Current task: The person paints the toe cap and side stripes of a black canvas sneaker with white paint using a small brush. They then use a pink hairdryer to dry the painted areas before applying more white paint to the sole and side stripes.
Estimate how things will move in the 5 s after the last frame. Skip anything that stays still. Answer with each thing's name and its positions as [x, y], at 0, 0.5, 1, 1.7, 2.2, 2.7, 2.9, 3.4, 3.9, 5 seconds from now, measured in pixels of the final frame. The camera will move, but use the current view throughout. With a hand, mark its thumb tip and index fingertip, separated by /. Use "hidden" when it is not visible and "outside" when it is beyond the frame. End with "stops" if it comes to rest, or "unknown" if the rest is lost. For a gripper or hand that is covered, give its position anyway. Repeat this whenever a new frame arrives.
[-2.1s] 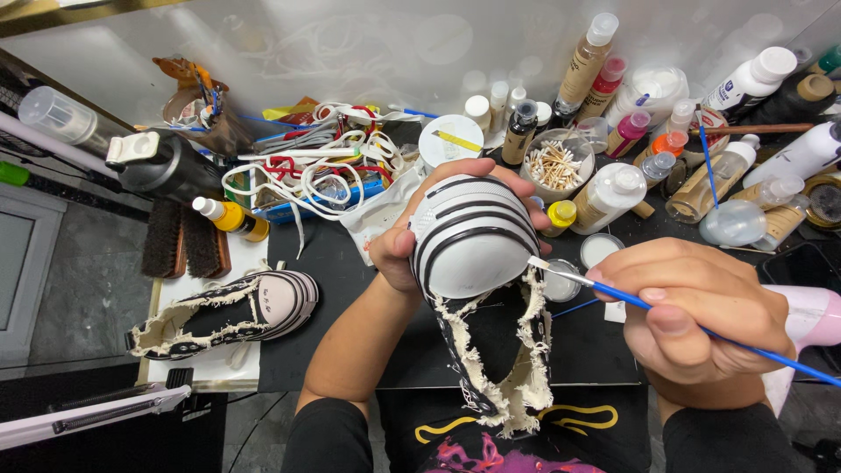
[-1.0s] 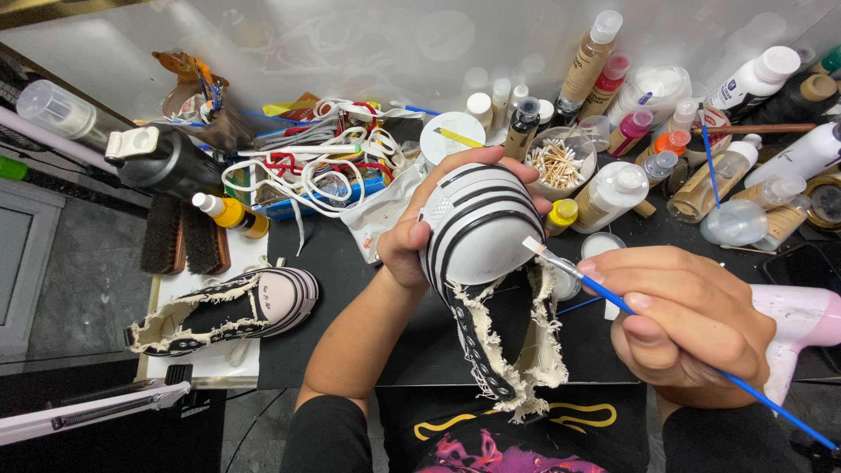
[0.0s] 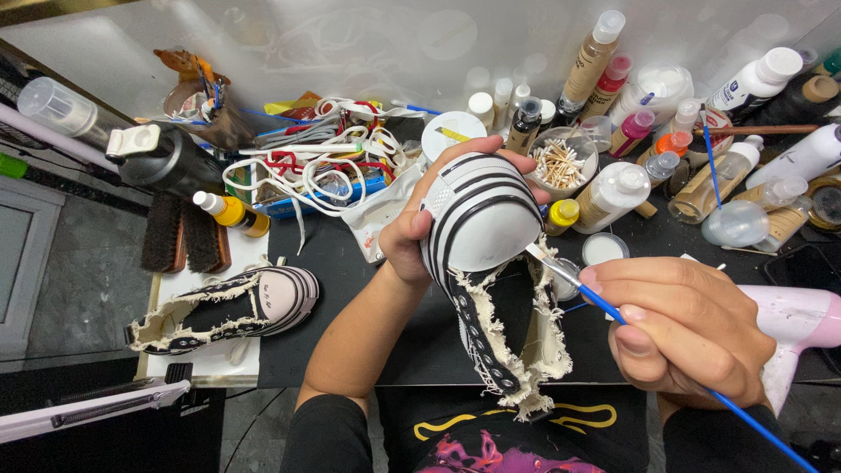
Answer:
blue-handled flat paintbrush: [664, 349] [648, 342] [653, 339] [662, 327] [663, 309] [649, 330] [665, 318] [680, 292] [677, 297] [665, 308]
left hand: [423, 216]/[497, 142] [432, 210]/[504, 139] [429, 211]/[504, 136] [430, 214]/[506, 140] [430, 216]/[506, 141] [428, 218]/[505, 143] [429, 218]/[505, 142] [414, 209]/[496, 141] [422, 212]/[500, 140] [451, 233]/[510, 144]
right hand: [625, 306]/[646, 304] [593, 312]/[617, 298] [606, 323]/[630, 302] [625, 321]/[641, 292] [639, 300]/[655, 279] [606, 310]/[626, 286] [635, 306]/[659, 288] [670, 294]/[680, 264] [655, 288]/[662, 258] [635, 289]/[650, 262]

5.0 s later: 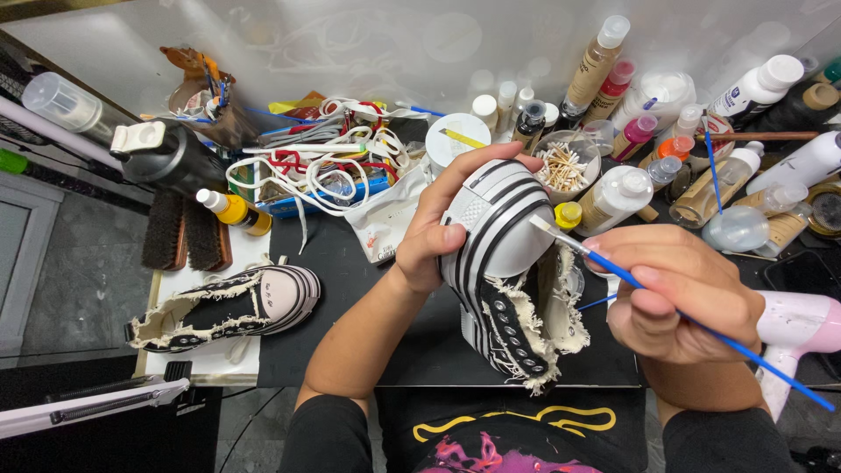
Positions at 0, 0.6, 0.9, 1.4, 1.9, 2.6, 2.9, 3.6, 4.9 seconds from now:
black canvas sneaker with white toe cap: [513, 273] [515, 269] [517, 264] [504, 258] [430, 296] [430, 306] [428, 303] [447, 319] [452, 332]
blue-handled flat paintbrush: [673, 307] [627, 341] [633, 340] [722, 280] [648, 312] [591, 317] [592, 338] stops
pink and white hairdryer: [796, 327] [796, 327] [796, 327] [796, 327] [796, 327] [796, 327] [796, 327] [794, 333] [491, 284]
left hand: [455, 233]/[515, 146] [464, 232]/[506, 147] [467, 227]/[505, 143] [442, 200]/[493, 122] [367, 219]/[419, 173] [369, 236]/[421, 196] [368, 235]/[419, 194] [393, 241]/[446, 202] [456, 219]/[496, 227]
right hand: [639, 290]/[654, 264] [586, 304]/[609, 295] [579, 309]/[607, 299] [746, 295]/[743, 258] [629, 302]/[637, 287] [589, 333]/[581, 295] [595, 333]/[586, 296] [765, 388]/[796, 399] [585, 276]/[599, 254]

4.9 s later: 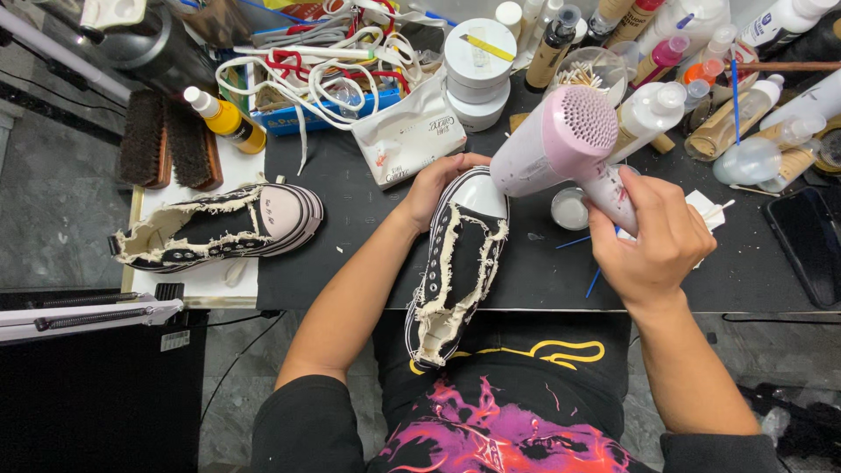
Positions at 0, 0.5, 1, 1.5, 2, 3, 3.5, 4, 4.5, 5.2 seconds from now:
pink and white hairdryer: [568, 147] [543, 154] [521, 156] [527, 134] [516, 140] [513, 137] [538, 160] [562, 151] [564, 154] [526, 161]
left hand: [468, 145]/[508, 157] [454, 153]/[479, 131] [423, 145]/[444, 113] [410, 143]/[431, 115] [419, 141]/[433, 119] [395, 117]/[403, 130] [411, 130]/[402, 141] [416, 129]/[399, 160] [411, 127]/[409, 147] [411, 127]/[410, 151]
right hand: [599, 204]/[620, 178] [590, 210]/[600, 179] [588, 190]/[593, 160] [582, 181]/[594, 139] [573, 186]/[565, 139] [576, 178]/[567, 140] [587, 202]/[590, 164] [588, 204]/[606, 169] [585, 209]/[603, 173] [565, 203]/[572, 163]

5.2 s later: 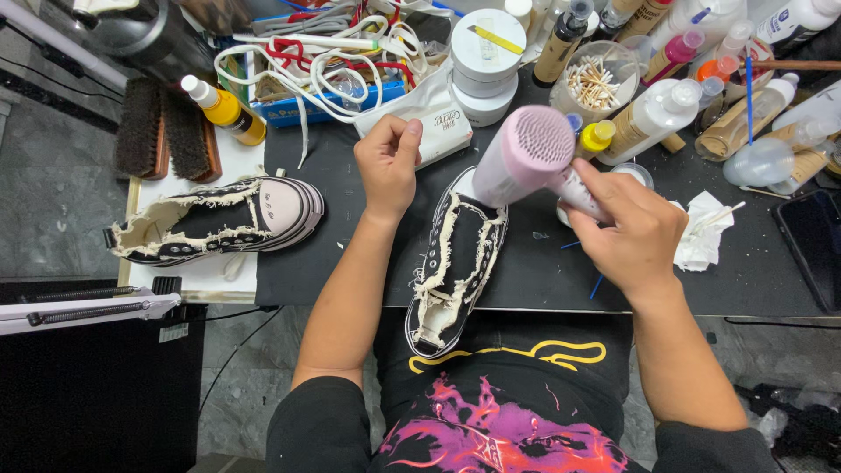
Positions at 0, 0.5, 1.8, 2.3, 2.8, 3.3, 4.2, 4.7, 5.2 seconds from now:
black canvas sneaker with white toe cap: [457, 260] [457, 260] [457, 260] [457, 260] [457, 260] [460, 247] [427, 246] [424, 245] [428, 267]
pink and white hairdryer: [532, 159] [524, 156] [524, 159] [501, 151] [522, 154] [543, 160] [568, 142] [576, 175] [597, 195]
left hand: [415, 122]/[413, 146] [415, 120]/[412, 151] [419, 118]/[420, 137] [417, 119]/[416, 136] [419, 118]/[418, 133] [487, 300]/[464, 261] [401, 265]/[401, 243] [398, 264]/[394, 250] [407, 302]/[400, 291]
right hand: [571, 203]/[580, 162] [572, 199]/[577, 155] [578, 196]/[579, 157] [561, 195]/[553, 151] [577, 200]/[574, 159] [592, 201]/[598, 168] [577, 204]/[603, 164] [574, 236]/[610, 197] [600, 258]/[627, 225]

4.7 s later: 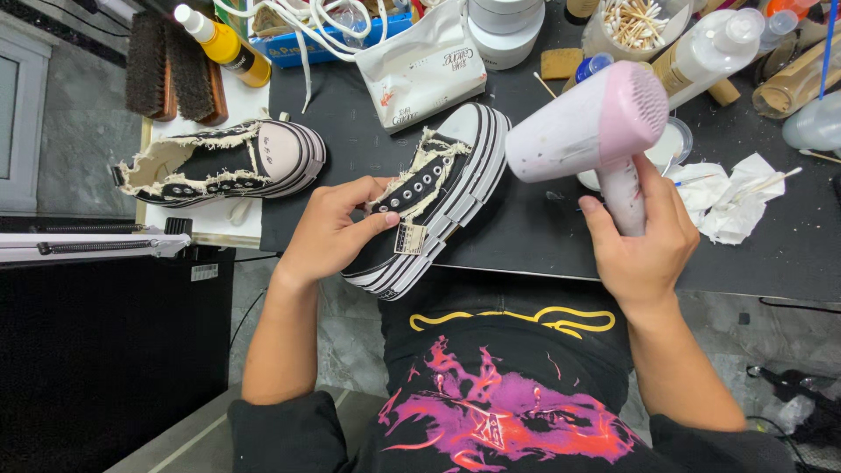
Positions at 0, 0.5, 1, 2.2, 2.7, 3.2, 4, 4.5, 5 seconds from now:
black canvas sneaker with white toe cap: [428, 202] [430, 225] [427, 226] [419, 231] [404, 224] [398, 219] [427, 228] stops
pink and white hairdryer: [598, 131] [620, 157] [555, 188] [537, 214] [511, 199] [528, 191] [572, 179] [555, 178] [569, 193]
left hand: [395, 220]/[392, 205] [401, 258]/[394, 247] [440, 250]/[430, 204] [435, 255]/[422, 213] [408, 241]/[401, 199] [401, 232]/[390, 220] [442, 247]/[427, 234] [442, 248]/[429, 235] [447, 251]/[430, 238]
right hand: [588, 201]/[633, 159] [615, 227]/[650, 192] [586, 222]/[610, 191] [577, 256]/[592, 217] [541, 247]/[563, 213] [545, 248]/[571, 216] [600, 217]/[620, 187] [591, 217]/[600, 182] [598, 228]/[612, 199]

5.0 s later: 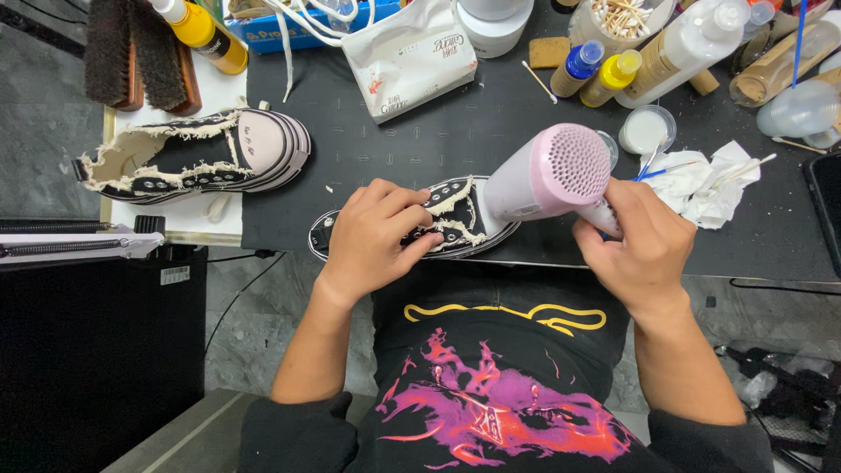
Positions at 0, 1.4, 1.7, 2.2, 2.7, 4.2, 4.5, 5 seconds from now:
pink and white hairdryer: [557, 177] [561, 162] [556, 159] [545, 164] [551, 167] [539, 182] [546, 185] [557, 186]
left hand: [440, 239]/[423, 226] [437, 236]/[420, 226] [433, 237]/[419, 224] [431, 242]/[426, 198] [415, 212]/[412, 196] [409, 191]/[410, 183] [415, 198]/[416, 187] [425, 210]/[430, 196]
right hand: [586, 211]/[600, 181] [588, 202]/[603, 173] [578, 204]/[594, 172] [571, 208]/[586, 174] [578, 209]/[594, 175] [566, 222]/[585, 190] [572, 230]/[593, 196] [579, 228]/[601, 200]

